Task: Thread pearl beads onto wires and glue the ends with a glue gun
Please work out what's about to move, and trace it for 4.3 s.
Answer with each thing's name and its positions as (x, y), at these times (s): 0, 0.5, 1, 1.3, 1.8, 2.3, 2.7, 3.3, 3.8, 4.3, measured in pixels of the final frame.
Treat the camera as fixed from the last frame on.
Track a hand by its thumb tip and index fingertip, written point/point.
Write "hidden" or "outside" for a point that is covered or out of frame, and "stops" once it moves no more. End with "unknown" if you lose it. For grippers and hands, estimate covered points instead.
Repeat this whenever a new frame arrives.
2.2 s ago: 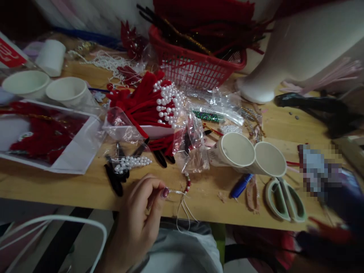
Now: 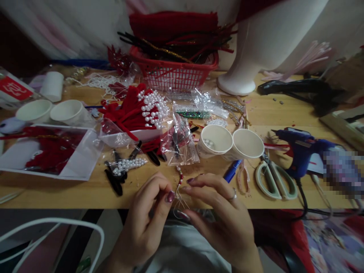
white cord with red and pearl beads: (179, 190) (178, 188) (176, 195) (175, 196) (176, 192) (178, 189) (178, 190) (178, 187) (178, 183) (177, 188)
left hand: (167, 188)/(171, 203) (168, 194)/(174, 206) (160, 194)/(166, 207) (166, 201)/(172, 214) (171, 209)/(177, 216) (170, 206)/(184, 212) (169, 207)/(184, 209) (167, 201)/(178, 206) (177, 193)/(182, 201) (177, 205)/(171, 211)
right hand: (185, 204)/(186, 193) (186, 200)/(183, 205) (196, 200)/(194, 207) (184, 216)/(187, 207) (191, 207)/(181, 213) (189, 206)/(187, 213) (189, 207)/(188, 214) (191, 205)/(185, 207) (191, 199)/(183, 204) (190, 203)/(183, 214)

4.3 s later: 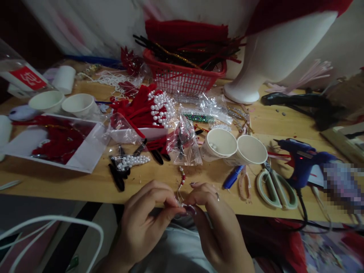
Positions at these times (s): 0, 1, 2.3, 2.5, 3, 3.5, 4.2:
white cord with red and pearl beads: (181, 187) (192, 192) (197, 193) (201, 196) (206, 205) (185, 200) (176, 215)
left hand: (181, 203)/(175, 209) (161, 191)/(153, 197) (160, 193)/(152, 199) (163, 198)/(154, 204) (150, 210)/(143, 211) (157, 200)/(149, 203) (178, 219)/(167, 218)
right hand: (193, 203)/(186, 212) (210, 195)/(207, 205) (218, 204)/(218, 219) (224, 194)/(222, 207) (234, 206)/(235, 225) (212, 189)/(217, 206) (186, 217)/(172, 221)

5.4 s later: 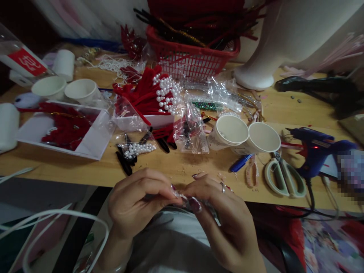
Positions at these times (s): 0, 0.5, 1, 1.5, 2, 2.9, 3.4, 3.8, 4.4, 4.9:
white cord with red and pearl beads: (184, 199) (183, 194) (187, 191) (198, 185) (192, 183) (198, 186) (212, 196) (208, 201) (201, 196) (202, 196)
left hand: (183, 195)/(175, 198) (181, 190)/(180, 192) (164, 179)/(168, 184) (183, 176)/(175, 175) (185, 178)/(184, 181) (188, 186)/(198, 186) (215, 188)/(197, 207) (215, 186)/(189, 204) (202, 178)/(179, 200) (205, 180)/(185, 202)
right hand: (190, 203)/(177, 202) (191, 195)/(179, 201) (200, 189)/(191, 197) (208, 187)/(200, 192) (204, 189)/(195, 192) (208, 196)/(194, 192) (222, 196)/(212, 197) (220, 197)/(212, 202) (217, 194)/(211, 189) (211, 192)/(204, 196)

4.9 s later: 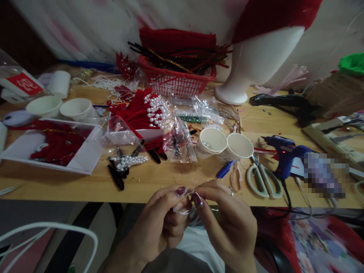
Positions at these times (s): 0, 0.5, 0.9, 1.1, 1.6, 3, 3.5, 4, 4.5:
white cord with red and pearl beads: (188, 201) (188, 203) (188, 201) (189, 201) (190, 200) (189, 208) (188, 211) (189, 207) (196, 210)
left hand: (188, 184)/(174, 209) (196, 191)/(176, 212) (197, 188)/(176, 208) (198, 187)/(177, 208) (195, 189)/(175, 212) (189, 199)/(174, 222) (190, 198)/(176, 223) (170, 185)/(150, 205) (185, 192)/(162, 212)
right hand: (196, 196)/(189, 200) (199, 194)/(191, 199) (200, 192)/(188, 193) (201, 193)/(189, 192) (202, 190)/(192, 189) (192, 203)/(193, 204) (193, 209)/(196, 207) (219, 188)/(211, 191) (214, 182)/(206, 200)

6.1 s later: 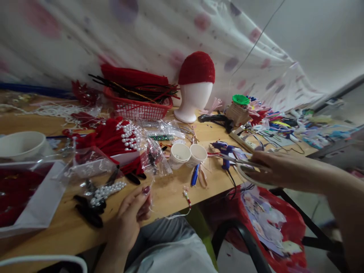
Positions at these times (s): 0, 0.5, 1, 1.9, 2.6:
white cord with red and pearl beads: (187, 208) (189, 199) (192, 195) (193, 197) (175, 197)
scissors with pale green handles: (245, 165) (200, 217) (204, 211) (223, 180) (214, 169)
left hand: (156, 191)/(148, 200) (174, 193)/(171, 216) (181, 194)/(178, 212) (176, 182)/(174, 201) (176, 191)/(176, 210)
right hand: (241, 166)/(258, 167) (202, 245)/(202, 229) (208, 240)/(208, 222) (223, 181)/(225, 186) (173, 190)/(169, 192)

